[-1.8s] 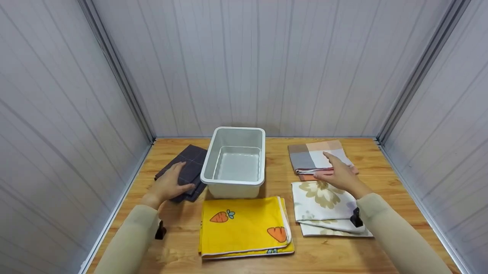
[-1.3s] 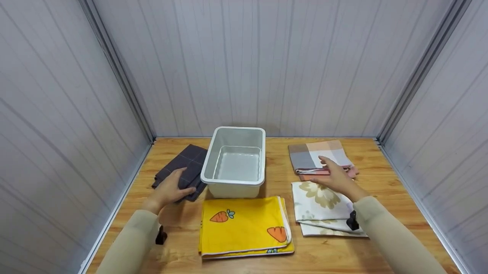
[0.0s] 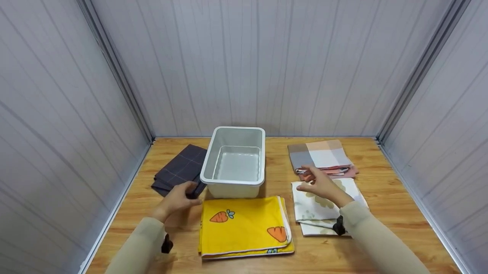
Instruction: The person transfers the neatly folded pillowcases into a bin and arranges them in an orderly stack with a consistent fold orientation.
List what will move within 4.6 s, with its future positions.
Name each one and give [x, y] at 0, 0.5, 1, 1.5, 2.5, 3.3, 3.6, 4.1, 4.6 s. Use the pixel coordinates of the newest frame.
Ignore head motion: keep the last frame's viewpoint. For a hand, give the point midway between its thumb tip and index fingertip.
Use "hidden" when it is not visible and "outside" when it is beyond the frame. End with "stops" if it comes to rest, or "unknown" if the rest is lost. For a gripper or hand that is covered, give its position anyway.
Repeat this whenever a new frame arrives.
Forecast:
left hand: [197, 191] [200, 195] [203, 200] [205, 203] [208, 206] [208, 207] [210, 207] [207, 207] [206, 202]
right hand: [296, 176] [289, 181] [283, 188] [278, 193] [272, 201] [274, 209] [274, 209] [275, 207] [278, 203]

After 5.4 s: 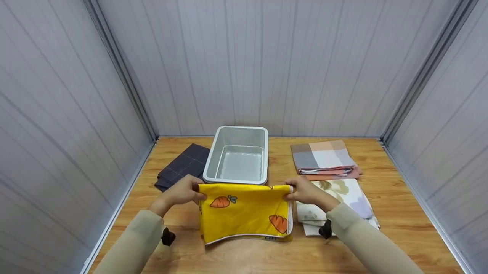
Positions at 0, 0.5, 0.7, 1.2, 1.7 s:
yellow carrot-print pillowcase: [246, 212] [247, 203] [248, 200] [251, 193] [258, 185]
left hand: [206, 195] [206, 188] [207, 185] [209, 179] [213, 180]
right hand: [281, 195] [284, 189] [285, 186] [289, 178] [290, 163]

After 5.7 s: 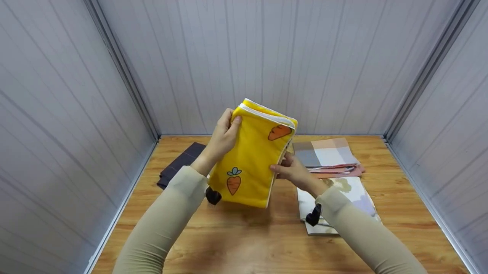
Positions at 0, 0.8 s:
left hand: [240, 117] [221, 108]
right hand: [267, 159] [265, 141]

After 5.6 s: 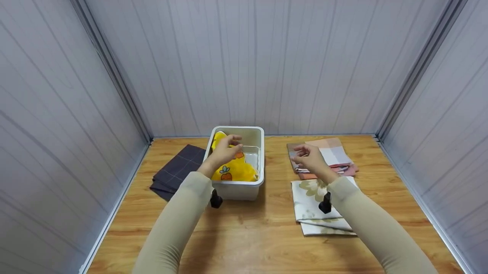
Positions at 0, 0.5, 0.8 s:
left hand: [240, 140] [251, 143] [258, 144]
right hand: [290, 153] [298, 156] [304, 159]

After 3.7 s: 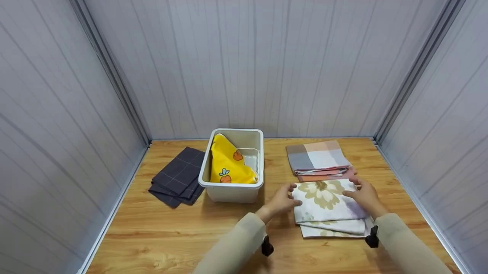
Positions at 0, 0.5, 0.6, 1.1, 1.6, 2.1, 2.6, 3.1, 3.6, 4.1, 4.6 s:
white floral pillowcase: [331, 208] [331, 208] [331, 208] [330, 208] [330, 205] [328, 201] [326, 195] [324, 189] [320, 187] [314, 188] [307, 190]
left hand: [297, 194] [298, 197] [297, 198] [296, 203] [296, 202] [289, 194] [290, 184] [294, 177] [296, 168] [298, 167] [298, 172]
right hand: [344, 185] [351, 189] [351, 189] [347, 193] [347, 187] [343, 174] [334, 170] [326, 163] [321, 163] [311, 166] [305, 167]

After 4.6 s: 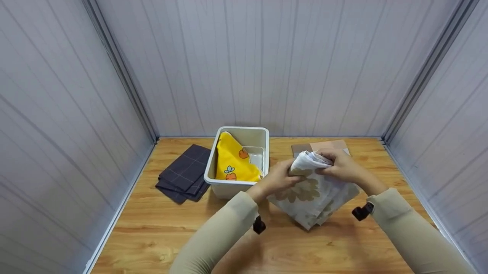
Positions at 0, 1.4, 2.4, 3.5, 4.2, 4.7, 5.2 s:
white floral pillowcase: [312, 189] [299, 183] [290, 172] [279, 168] [279, 171] [278, 168] [273, 164]
left hand: [304, 170] [294, 161] [282, 149] [262, 144] [255, 155] [251, 157] [247, 150]
right hand: [310, 165] [326, 160] [309, 163] [294, 164] [294, 163] [293, 159] [288, 152]

